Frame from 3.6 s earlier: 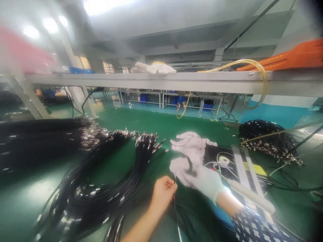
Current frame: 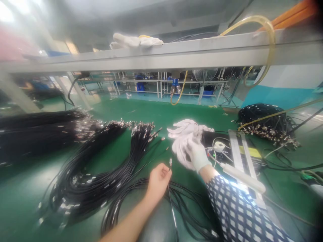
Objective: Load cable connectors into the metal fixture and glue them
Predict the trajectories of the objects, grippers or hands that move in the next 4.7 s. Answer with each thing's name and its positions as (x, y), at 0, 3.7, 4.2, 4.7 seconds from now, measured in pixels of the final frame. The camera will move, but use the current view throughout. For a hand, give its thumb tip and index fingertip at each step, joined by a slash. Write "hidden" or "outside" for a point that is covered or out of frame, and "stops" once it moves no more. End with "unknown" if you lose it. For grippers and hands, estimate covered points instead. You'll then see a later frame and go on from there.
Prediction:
white wiping cloth: (184, 149) (233, 160) stops

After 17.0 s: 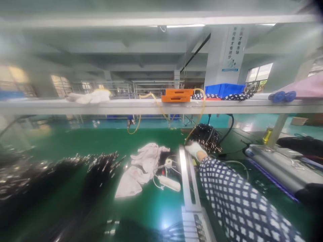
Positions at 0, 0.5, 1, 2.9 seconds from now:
right hand: (180, 142)/(182, 141) (190, 180)/(189, 178) (217, 231)/(211, 231) (214, 241)/(209, 240)

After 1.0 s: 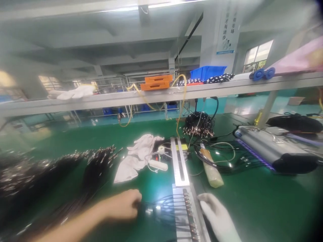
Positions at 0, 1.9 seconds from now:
left hand: (131, 217)/(135, 213) outside
right hand: (201, 198)/(197, 199) (198, 205)/(195, 206)

